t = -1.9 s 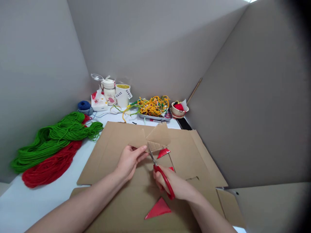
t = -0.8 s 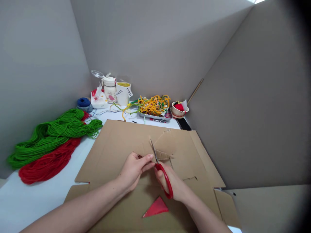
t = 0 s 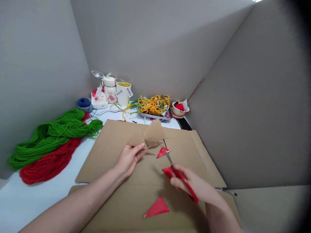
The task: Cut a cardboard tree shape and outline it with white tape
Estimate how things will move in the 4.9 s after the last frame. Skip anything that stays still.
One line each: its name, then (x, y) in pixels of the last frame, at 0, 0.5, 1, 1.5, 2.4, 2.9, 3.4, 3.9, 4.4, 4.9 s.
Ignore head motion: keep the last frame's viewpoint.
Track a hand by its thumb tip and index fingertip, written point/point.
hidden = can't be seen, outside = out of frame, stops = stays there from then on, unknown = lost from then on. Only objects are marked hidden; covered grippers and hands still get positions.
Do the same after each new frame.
red-handled scissors: (174, 170) (185, 152) (176, 161) (187, 155) (172, 161) (176, 157) (177, 152) (173, 153) (173, 153) (178, 152)
cardboard tree cutout: (148, 136) (157, 145) (155, 150) (152, 147) (143, 156) (147, 167) (149, 168) (154, 174) (155, 175) (153, 171)
left hand: (145, 145)/(145, 142) (150, 152)/(151, 150) (143, 144)/(144, 146) (139, 139)/(139, 142) (142, 143)/(143, 141) (148, 154)/(151, 149) (152, 156)/(154, 152) (155, 160)/(157, 155) (155, 162)/(158, 157) (154, 158)/(156, 154)
right hand: (168, 178)/(173, 179) (167, 154)/(175, 156) (159, 163)/(168, 165) (172, 157)/(177, 159) (155, 166)/(162, 165) (163, 158)/(166, 162) (162, 157)/(167, 157) (161, 157)/(162, 156) (161, 159)/(163, 160) (163, 157)/(169, 158)

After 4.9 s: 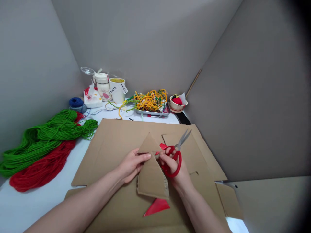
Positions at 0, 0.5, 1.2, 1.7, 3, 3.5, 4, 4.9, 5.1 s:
red-handled scissors: (176, 149) (174, 151) (184, 149) (182, 147) (153, 169) stops
cardboard tree cutout: (152, 170) (145, 156) (153, 139) (153, 156) (141, 139) stops
left hand: (151, 156)/(154, 151) (142, 144)/(143, 141) (151, 156)/(153, 154) (149, 160)/(149, 162) (148, 147)/(146, 151) (149, 148)/(147, 152) stops
right hand: (161, 155)/(167, 156) (159, 158)/(166, 158) (168, 150)/(173, 152) (168, 157)/(173, 155) (148, 177)/(147, 178) unknown

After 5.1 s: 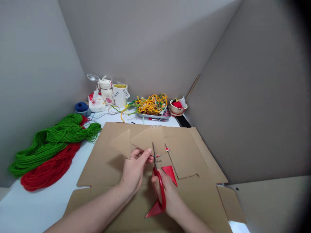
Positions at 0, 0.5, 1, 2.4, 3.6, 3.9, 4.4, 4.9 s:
cardboard tree cutout: (143, 140) (143, 140) (138, 135) (150, 141) stops
left hand: (152, 150)/(148, 154) (152, 150)/(148, 154) (145, 143)/(141, 146) (147, 157)/(151, 145) (146, 155)/(150, 142) (146, 155)/(150, 142) (146, 152)/(145, 141) (145, 153)/(143, 142)

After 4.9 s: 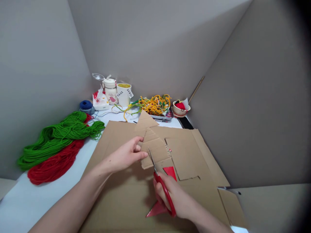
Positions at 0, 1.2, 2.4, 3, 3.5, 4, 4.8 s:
red-handled scissors: (157, 176) (157, 176) (157, 175) (157, 173) (162, 174) (178, 154) (198, 147)
cardboard tree cutout: (153, 142) (153, 141) (154, 144) (154, 143) (146, 134) (146, 143) (161, 136)
left hand: (148, 153)/(145, 141) (150, 152)/(147, 143) (152, 156)/(149, 148) (154, 156)/(151, 148) (148, 141)/(143, 140) (155, 150)/(155, 145) (151, 173)/(159, 160)
right hand: (155, 181)/(158, 191) (151, 178)/(158, 188) (154, 178)/(157, 188) (153, 176)/(157, 188) (157, 180)/(164, 189) (159, 156)/(168, 156) (178, 149)/(186, 150)

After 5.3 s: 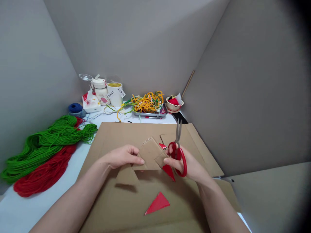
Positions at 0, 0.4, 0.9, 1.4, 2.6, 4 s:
red-handled scissors: (177, 146) (167, 170) (162, 176) (158, 174) (155, 171) (180, 147)
cardboard tree cutout: (145, 159) (134, 147) (138, 156) (140, 159) (137, 158) (136, 158)
left hand: (144, 164)/(145, 166) (135, 150)/(135, 153) (138, 160)/(138, 164) (139, 163)/(139, 167) (137, 163)/(139, 165) (137, 158)/(141, 161)
right hand: (166, 161)/(170, 155) (172, 189)/(171, 187) (175, 191)/(163, 195) (168, 186)/(159, 193) (155, 184)/(162, 187) (163, 160)/(170, 155)

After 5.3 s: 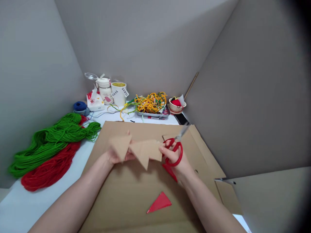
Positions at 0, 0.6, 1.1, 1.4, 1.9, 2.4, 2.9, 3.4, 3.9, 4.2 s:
red-handled scissors: (176, 141) (170, 147) (164, 164) (161, 163) (160, 165) (160, 166) stops
cardboard tree cutout: (140, 151) (148, 132) (153, 130) (156, 132) (158, 137) (158, 136) (158, 137) (158, 137) (160, 141) (161, 143)
left hand: (132, 137)/(140, 149) (148, 144)/(149, 145) (145, 142)/(142, 135) (149, 145)/(146, 139) (152, 148)/(150, 143) (152, 149)/(152, 144) (153, 148)/(154, 147) (152, 145)/(153, 148) (155, 149)/(155, 153) (155, 150)/(156, 156)
right hand: (159, 149)/(166, 147) (154, 149)/(161, 150) (159, 172)/(164, 178) (158, 171)/(157, 177) (157, 171)/(157, 179) unknown

